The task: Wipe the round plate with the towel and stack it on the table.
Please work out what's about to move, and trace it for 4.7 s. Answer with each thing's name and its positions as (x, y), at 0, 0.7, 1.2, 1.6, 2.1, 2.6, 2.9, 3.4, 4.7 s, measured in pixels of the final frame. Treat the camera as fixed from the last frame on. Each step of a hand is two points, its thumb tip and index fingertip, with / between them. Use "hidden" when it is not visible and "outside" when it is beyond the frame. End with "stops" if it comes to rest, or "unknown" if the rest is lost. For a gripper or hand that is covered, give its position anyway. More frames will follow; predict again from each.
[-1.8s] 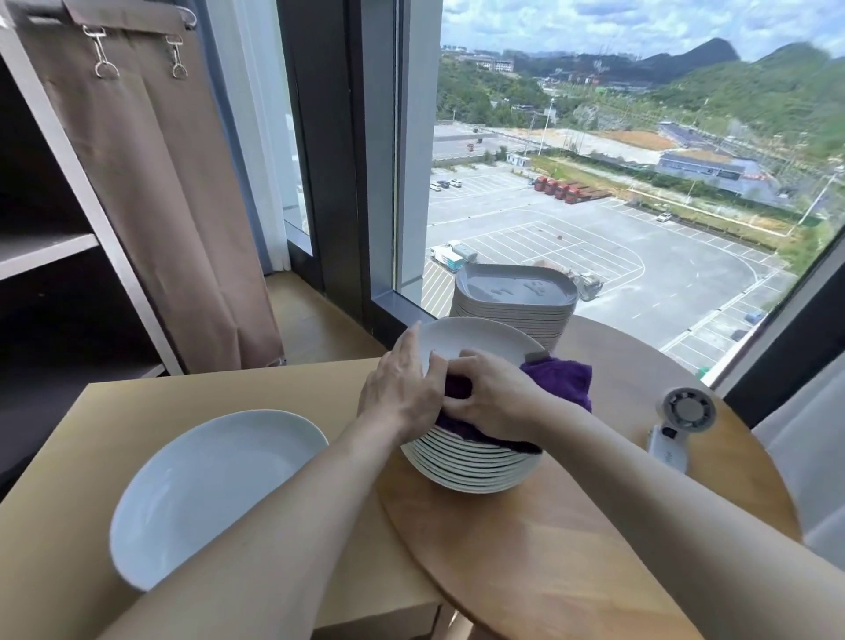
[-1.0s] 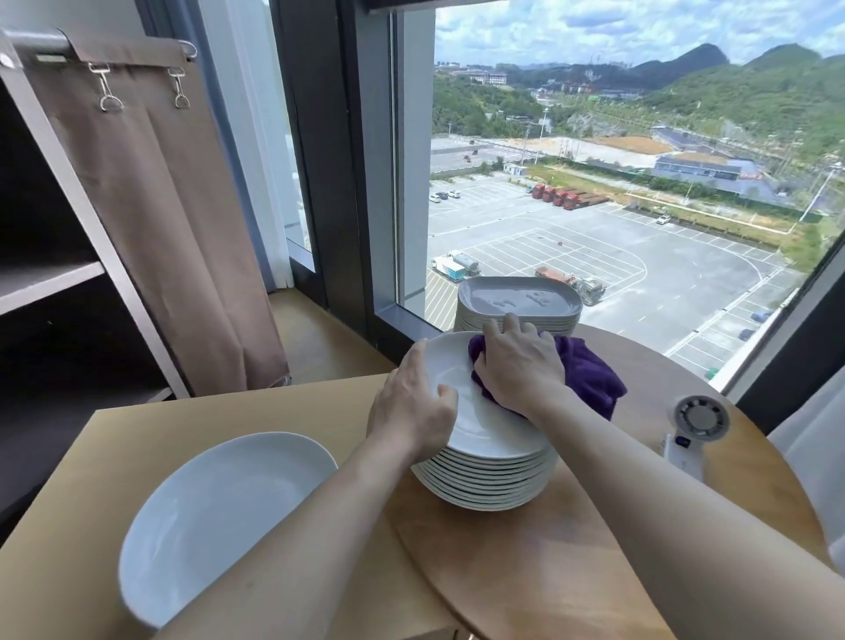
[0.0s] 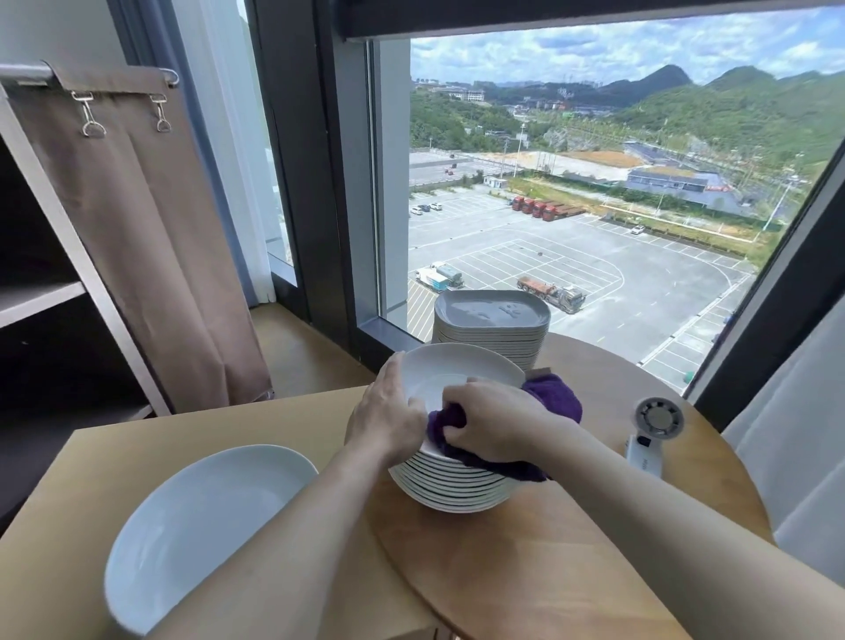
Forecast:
purple towel: (535, 412) (527, 376) (509, 392) (532, 409) (561, 415) (540, 462) (541, 476) (543, 479) (452, 510)
round white plate: (458, 389) (455, 404) (454, 392) (460, 394) (454, 399) (464, 399) (468, 401) (463, 402) (333, 424)
left hand: (416, 393)/(406, 351) (424, 383)/(409, 351) (420, 368)/(400, 346) (419, 372)/(406, 351) (419, 395)/(403, 350) (416, 402)/(402, 355) (437, 407)/(436, 379) (450, 445)/(449, 448) (283, 487)/(287, 488)
right hand: (442, 424)/(453, 419) (440, 358)/(448, 352) (407, 395)/(406, 395) (422, 422)/(421, 398) (466, 397)/(485, 386) (527, 419)/(546, 422) (525, 435)/(543, 441) (530, 425)/(548, 432) (415, 493)/(434, 474)

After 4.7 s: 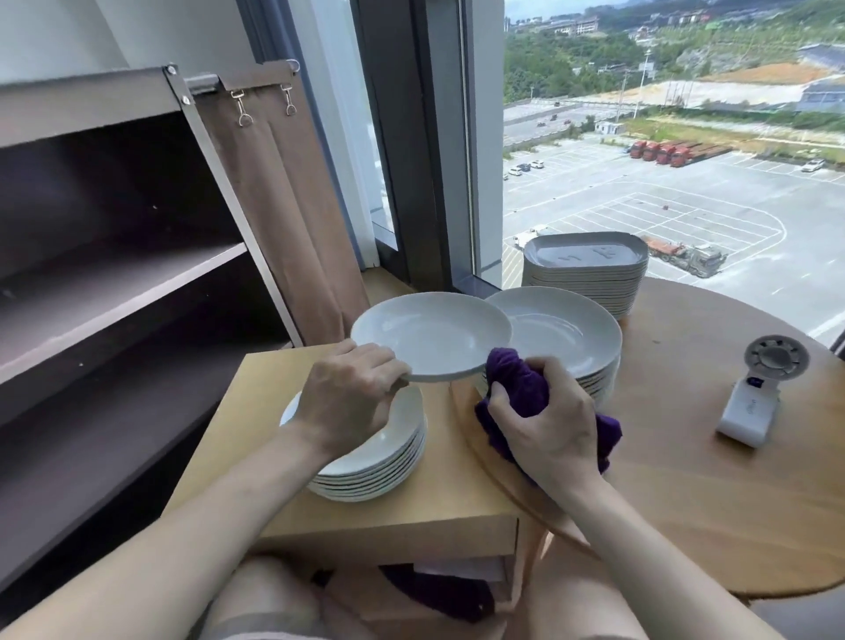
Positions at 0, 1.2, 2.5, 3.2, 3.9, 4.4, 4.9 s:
purple towel: (528, 402) (495, 439) (612, 394) (635, 438) (641, 409) (625, 397) (624, 464)
round white plate: (430, 334) (351, 415) stops
round white plate: (552, 335) (552, 335) (531, 335) (538, 369) (559, 375) stops
left hand: (394, 379)/(397, 378) (330, 469)/(332, 470) (483, 347)/(481, 306) (492, 384)/(494, 337) (498, 341)/(500, 322) (492, 376)/(495, 327) (498, 364)/(497, 325)
right hand: (496, 385)/(514, 375) (456, 423)/(472, 407) (567, 323)/(579, 310) (580, 364)/(592, 355) (515, 404)/(520, 385) (535, 336)/(550, 319) (565, 381)/(590, 394)

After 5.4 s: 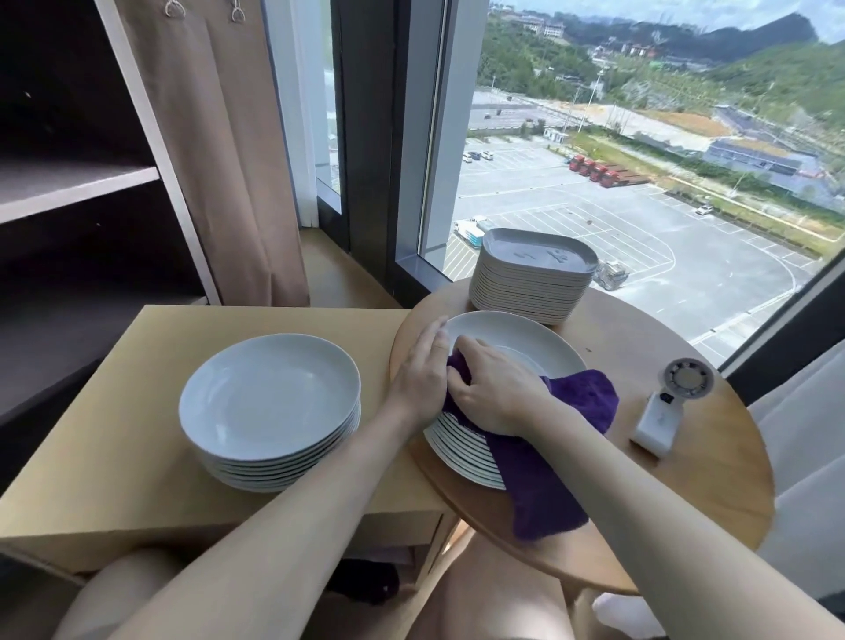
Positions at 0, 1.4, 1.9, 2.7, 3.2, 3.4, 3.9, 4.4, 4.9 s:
purple towel: (544, 442) (555, 468) (550, 398) (559, 468) (567, 416) (560, 397) (561, 422) (565, 456) (559, 411)
left hand: (446, 330)/(452, 315) (456, 337)/(447, 324) (453, 322)/(463, 314) (448, 356)/(460, 315) (451, 356)/(459, 314) (452, 350)/(457, 313) (453, 354)/(460, 314) (445, 350)/(454, 313) (445, 350)/(451, 312)
right hand: (445, 364)/(463, 373) (494, 373)/(515, 381) (451, 332)/(463, 332) (515, 381)/(531, 387) (463, 363)/(486, 373) (454, 348)/(470, 351) (515, 324)/(527, 321) (526, 369)/(541, 371) (463, 345)/(479, 349)

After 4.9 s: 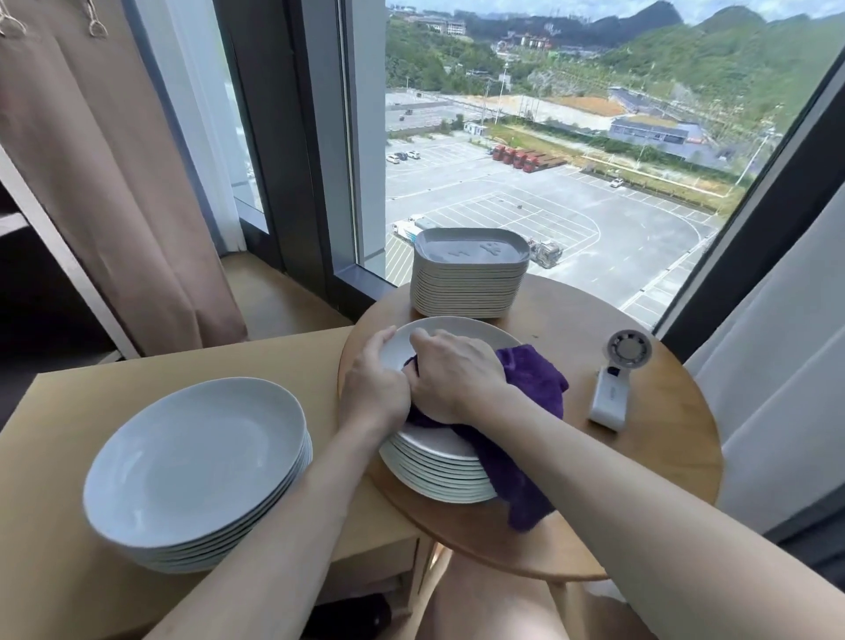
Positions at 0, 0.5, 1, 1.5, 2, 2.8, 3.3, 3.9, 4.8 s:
purple towel: (515, 409) (526, 413) (509, 468) (496, 471) (497, 483) (487, 472) (465, 501) (430, 542) (502, 465)
round white plate: (452, 385) (451, 389) (455, 378) (451, 371) (439, 370) (285, 371) (199, 431) (192, 440) (195, 452)
left hand: (391, 366)/(391, 325) (388, 371)/(393, 324) (388, 368)/(392, 322) (398, 370)/(386, 339) (377, 372)/(376, 327) (175, 421)/(187, 355) (83, 509)/(82, 439) (58, 509)/(84, 452) (387, 403)/(378, 363)
right hand: (408, 358)/(425, 359) (467, 327)/(479, 327) (451, 394)/(479, 391) (456, 397)/(481, 397) (463, 391)/(489, 396) (399, 442)/(433, 421) (314, 543)/(348, 503) (291, 560)/(328, 517) (483, 362)/(510, 350)

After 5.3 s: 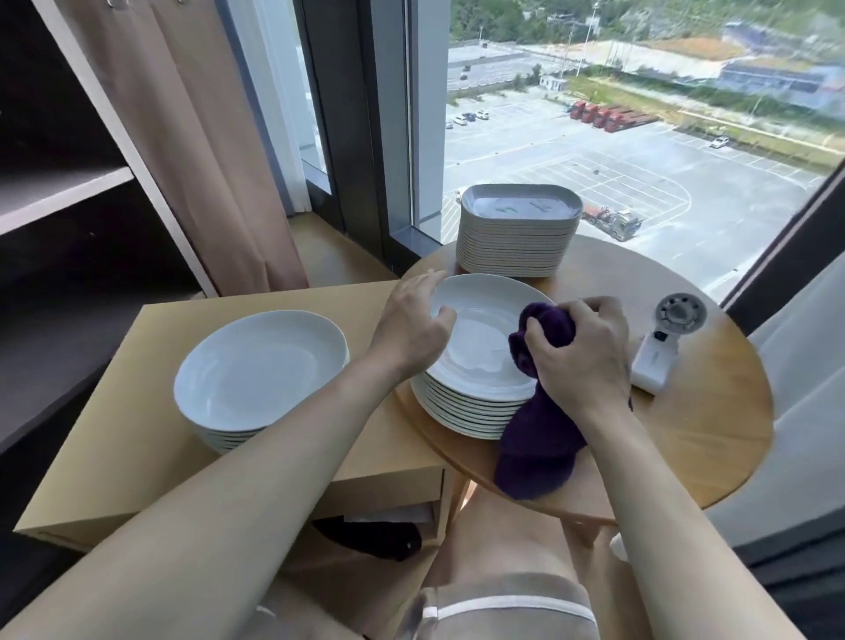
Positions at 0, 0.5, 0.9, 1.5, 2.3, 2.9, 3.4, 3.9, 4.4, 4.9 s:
purple towel: (541, 416) (562, 389) (558, 325) (516, 349) (535, 302) (527, 348) (570, 353) (532, 316) (557, 334) (572, 317)
round white plate: (485, 337) (472, 323) (468, 319) (466, 310) (463, 326) (469, 319) (472, 322) (456, 318) (460, 323) (466, 323)
left hand: (446, 305)/(441, 272) (447, 323)/(431, 282) (434, 311)/(429, 281) (427, 297)/(433, 278) (420, 296)/(431, 283) (426, 323)/(434, 282) (423, 315)/(435, 282) (411, 299)/(436, 281) (424, 336)/(434, 287) (423, 335)/(431, 289)
right hand: (530, 318)/(545, 323) (513, 299)/(529, 299) (467, 287)/(483, 292) (460, 370)/(455, 340) (444, 294)/(458, 292) (484, 355)/(498, 347) (501, 295)/(514, 284) (427, 298)/(438, 300) (472, 353)/(489, 344) (482, 290)/(501, 282)

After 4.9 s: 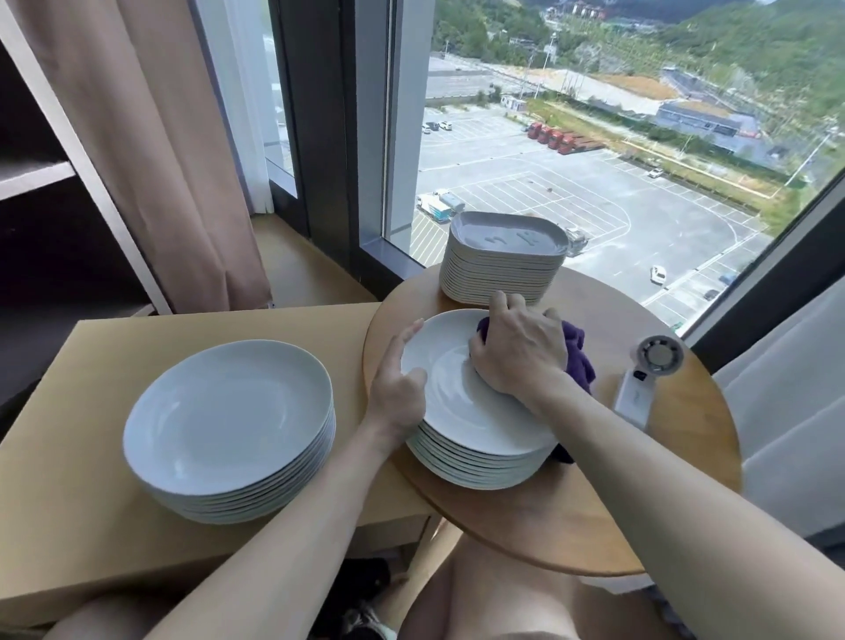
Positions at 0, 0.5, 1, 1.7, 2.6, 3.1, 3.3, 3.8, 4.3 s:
purple towel: (568, 363) (539, 373) (565, 392) (549, 367) (557, 406) (561, 410) (563, 408) (551, 424) (530, 448)
round white plate: (478, 381) (482, 383) (471, 376) (469, 386) (475, 371) (473, 369) (473, 360) (445, 344) (281, 362)
left hand: (416, 376)/(425, 326) (413, 339)/(428, 324) (421, 381)/(430, 326) (416, 376)/(426, 327) (409, 362)/(412, 322) (405, 351)/(419, 339) (410, 332)/(422, 320) (382, 295)/(396, 285) (163, 365)/(185, 348)
right hand: (477, 329)/(495, 321) (412, 338)/(434, 338) (473, 394)/(492, 389) (442, 336)/(459, 325) (462, 390)/(488, 393) (459, 387)/(478, 378) (462, 387)/(479, 376) (435, 400)/(453, 386) (405, 426)/(423, 401)

